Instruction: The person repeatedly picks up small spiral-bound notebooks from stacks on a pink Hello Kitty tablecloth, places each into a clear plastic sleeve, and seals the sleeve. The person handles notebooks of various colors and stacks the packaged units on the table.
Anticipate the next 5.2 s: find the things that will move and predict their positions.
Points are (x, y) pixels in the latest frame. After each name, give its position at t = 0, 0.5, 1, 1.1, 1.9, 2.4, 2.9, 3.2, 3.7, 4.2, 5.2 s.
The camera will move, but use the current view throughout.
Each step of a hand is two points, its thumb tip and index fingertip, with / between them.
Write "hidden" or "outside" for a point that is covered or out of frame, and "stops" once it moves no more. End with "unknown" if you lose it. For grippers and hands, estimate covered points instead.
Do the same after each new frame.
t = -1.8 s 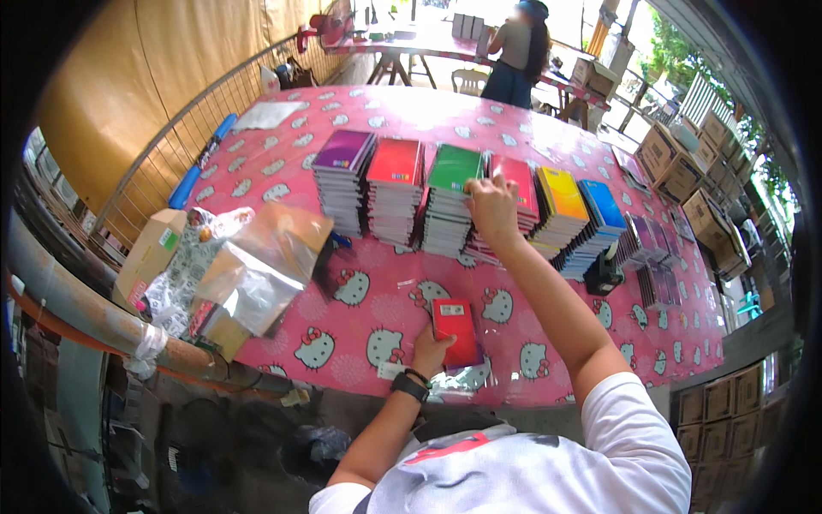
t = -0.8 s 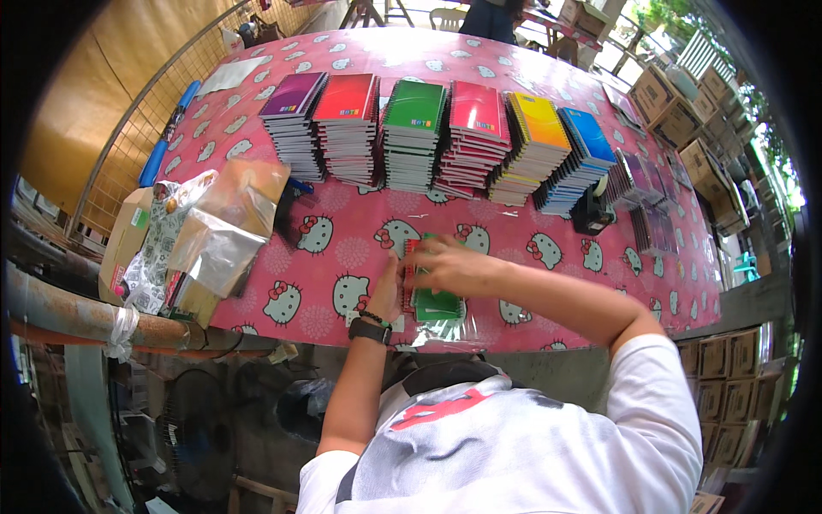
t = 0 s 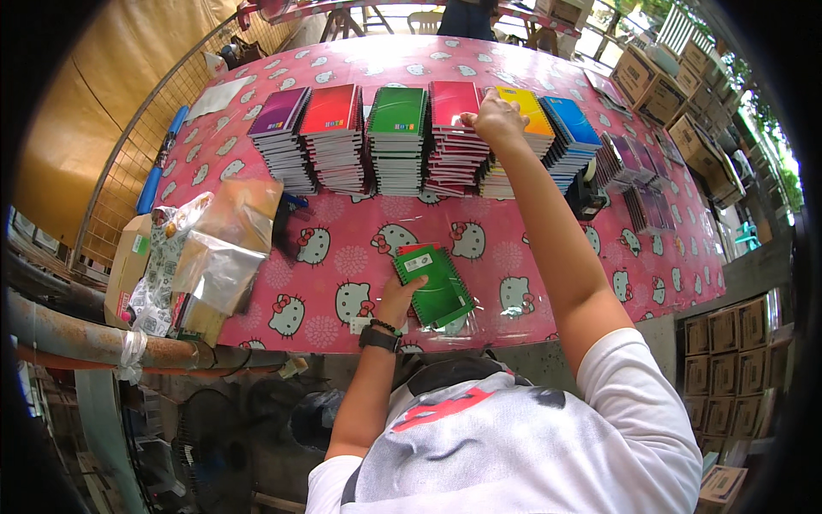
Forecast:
bundle of spiral notebooks: (429, 281) (425, 283) (435, 287) (433, 286) (437, 295) (434, 293) (439, 293) (447, 275) (461, 284) (454, 272) (457, 274)
green spiral notebook: (434, 285) (419, 311) (420, 308) (418, 308) hidden hidden hidden hidden hidden hidden hidden
pink spiral notebook: (455, 105) (433, 273) (439, 281) (437, 281) (415, 257) (424, 256) (415, 252) (446, 253) hidden hidden hidden
yellow spiral notebook: (529, 111) (529, 111) (520, 111) (517, 110) (447, 306) (443, 299) (427, 312) (425, 292) hidden hidden hidden
blue spiral notebook: (570, 121) (570, 121) (570, 121) (570, 121) (570, 121) (561, 118) (450, 291) (462, 293) (458, 306) (456, 271) (458, 273)
clear plastic sheet: (432, 283) (432, 283) (432, 283) (432, 283) (432, 283) (432, 283) (432, 283) (432, 283) (432, 283) (471, 291) (458, 286)
left hand: (424, 277)/(424, 270) (421, 275)/(420, 266) (425, 277)/(419, 264) (424, 276)/(419, 264) (417, 269)/(418, 259) (429, 286)/(419, 263) (423, 280)/(413, 263) (449, 302)/(427, 257) (464, 309)/(440, 262) (458, 261)/(451, 260) (463, 281)/(433, 263)
right hand: (464, 113)/(490, 101) (439, 285)/(439, 264) (520, 125)/(549, 113) (500, 133)/(526, 117) (425, 272)/(423, 266) (562, 133)/(573, 122) (454, 276)/(445, 247) (459, 298)/(468, 255) (463, 310)/(470, 260) (509, 264)/(515, 254) (468, 239)/(470, 233)

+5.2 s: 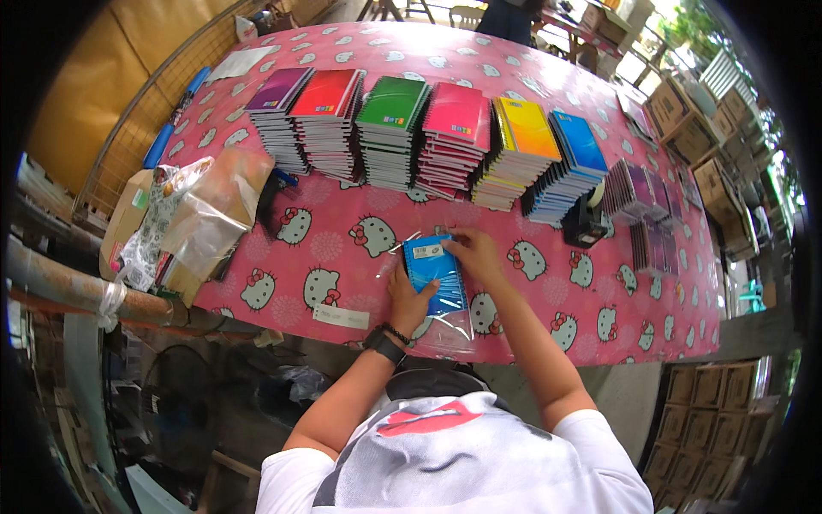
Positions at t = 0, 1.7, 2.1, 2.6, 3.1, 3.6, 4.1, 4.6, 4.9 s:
clear plastic sheet: (438, 285) (423, 276) (392, 269) (434, 271) stops
piece of clear tape: hidden hidden hidden hidden hidden hidden hidden (598, 240) (469, 244)
left hand: (437, 283)/(412, 258) (413, 260)/(388, 239) (367, 282)/(354, 268) (420, 284)/(428, 267) (413, 273)/(407, 236) (424, 278)/(423, 242) stops
right hand: (449, 240)/(454, 234) (425, 265)/(431, 231) (429, 260)/(432, 229) (423, 248)/(433, 254) (444, 294)/(435, 236) (422, 298)/(430, 230) (558, 237)/(580, 217) (591, 233)/(602, 231) (479, 240)/(484, 229)

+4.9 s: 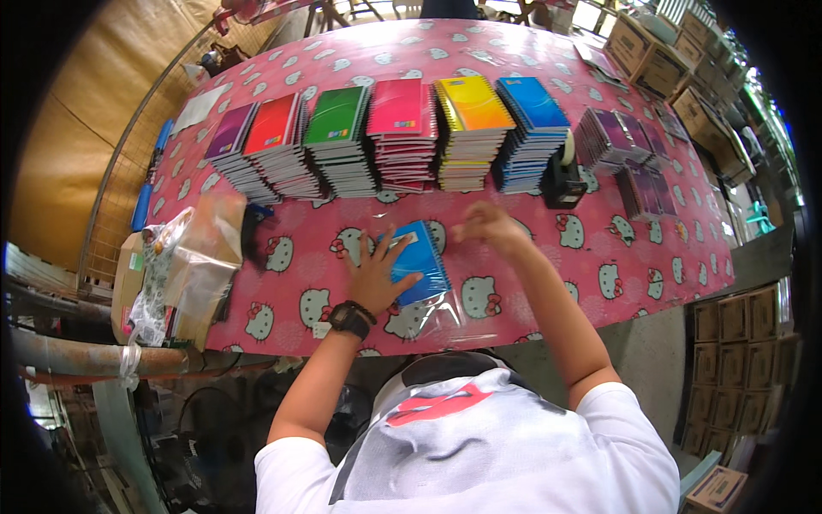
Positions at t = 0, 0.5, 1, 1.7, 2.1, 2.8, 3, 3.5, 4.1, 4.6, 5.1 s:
bundle of spiral notebooks: (415, 262) (417, 261) (427, 259) (427, 277) (428, 275) stops
clear plastic sheet: (420, 275) (422, 275) (427, 257) (428, 274) (428, 273) (432, 264) (431, 266) (431, 264) (433, 262) (430, 272) (433, 272)
piece of clear tape: hidden hidden hidden hidden hidden (566, 166) (578, 189) (428, 259) hidden hidden hidden
left hand: (419, 281)/(406, 238) (400, 284)/(381, 256) (438, 292)/(405, 244) (391, 318)/(409, 279) (409, 315)/(438, 278) (410, 313)/(437, 277) (410, 313)/(437, 279) (418, 324)/(440, 277) (439, 289)/(441, 277) (434, 297)/(425, 253) (424, 271)/(398, 243)
right hand: (458, 229)/(462, 217) (457, 276)/(455, 254) (449, 287)/(446, 242) (474, 312)/(438, 296) (465, 316)/(431, 281) (571, 168)/(576, 174) (578, 188)/(578, 192) (433, 262)/(453, 252) (465, 244)/(462, 241) (450, 286)/(442, 266) (438, 273)/(439, 251)

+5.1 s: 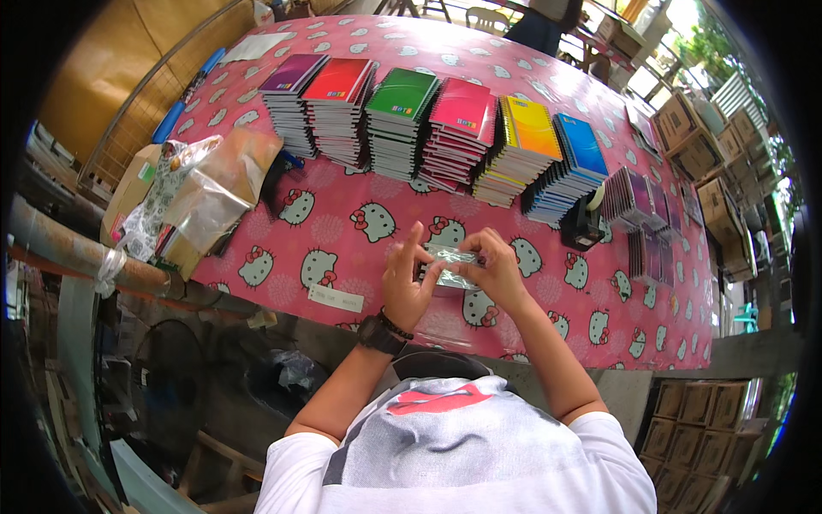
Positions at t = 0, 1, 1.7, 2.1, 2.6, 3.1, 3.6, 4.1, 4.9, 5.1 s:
bundle of spiral notebooks: (450, 267) (442, 270) (454, 265) (452, 262) (454, 263) (442, 262) (457, 268) (481, 273) stops
clear plastic sheet: (450, 267) (442, 270) (454, 265) (452, 262) (454, 263) (442, 262) (457, 268) (481, 273) stops
piece of clear tape: hidden (593, 215) (443, 239) (454, 241) hidden hidden hidden hidden hidden hidden
left hand: (442, 263)/(428, 229) (453, 311)/(459, 266) (465, 311)/(468, 262) (464, 311)/(467, 263) (465, 309)/(467, 262) (462, 314)/(458, 268) (452, 291)/(477, 229) (475, 303)/(466, 224) (446, 318)/(451, 268) (443, 319)/(459, 270)
right hand: (452, 270)/(459, 250) (598, 226)/(596, 233) (448, 233)/(461, 225) (452, 231)/(465, 239) (458, 253)/(470, 231) (441, 277)/(442, 230) (518, 268)/(517, 251) (490, 293)/(495, 246) (512, 315)/(506, 280) (511, 315)/(496, 280)

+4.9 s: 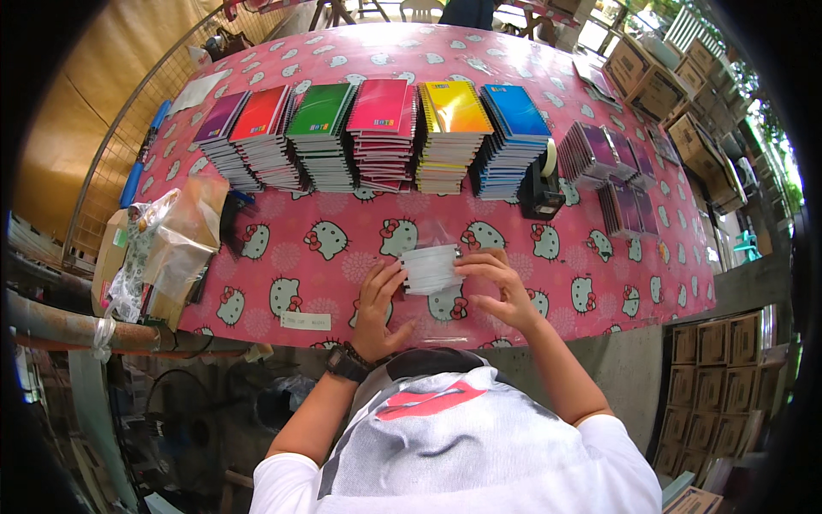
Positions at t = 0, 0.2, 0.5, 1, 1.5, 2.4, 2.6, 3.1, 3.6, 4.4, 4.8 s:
piece of clear tape: hidden hidden hidden hidden hidden (495, 222) (436, 251) hidden hidden hidden hidden
left hand: (409, 320)/(399, 271) (408, 321)/(408, 271) (423, 298)/(428, 272) (388, 312)/(419, 280) (401, 312)/(438, 278) (412, 322)/(442, 278) (410, 323)/(442, 279) (413, 288)/(401, 238) (419, 253)/(417, 243) (425, 295)/(425, 260) (419, 264)/(415, 251)
right hand: (474, 304)/(460, 270) (474, 304)/(448, 273) (478, 306)/(441, 279) (485, 307)/(438, 289) (489, 239)/(471, 215) (497, 225)/(501, 232) (442, 254)/(459, 255) (489, 261)/(498, 243) (438, 249)/(432, 235) (439, 300)/(433, 260) (422, 277)/(436, 256)

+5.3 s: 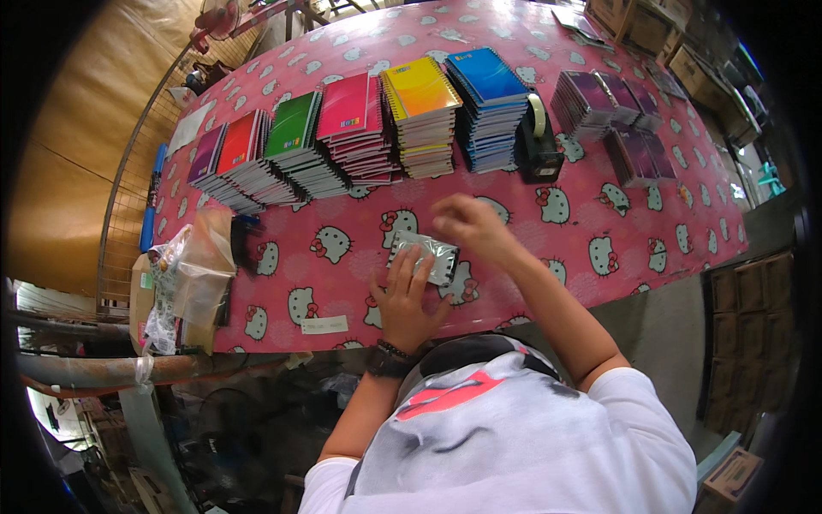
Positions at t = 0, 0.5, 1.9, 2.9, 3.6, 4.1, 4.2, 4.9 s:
bundle of spiral notebooks: (424, 258) (425, 255) (436, 247) (601, 159) hidden hidden hidden hidden
clear plastic sheet: (424, 258) (425, 255) (437, 247) (602, 159) hidden hidden hidden hidden
clear plastic sheet: hidden hidden hidden hidden (213, 257) (183, 234) (295, 218) (394, 264)
left hand: (447, 296)/(432, 257) (450, 301)/(436, 252) (444, 268)/(435, 206) (337, 291)/(331, 290) (244, 237)/(243, 238) (220, 240)/(223, 242) (323, 253)/(326, 255) (325, 300)/(302, 298)
right hand: (444, 214)/(443, 200) (558, 141)/(560, 145) (460, 239)/(468, 224) (594, 176)/(603, 154) (446, 234)/(440, 232) (404, 245)/(398, 239) (398, 240)/(394, 226) (479, 235)/(480, 234)

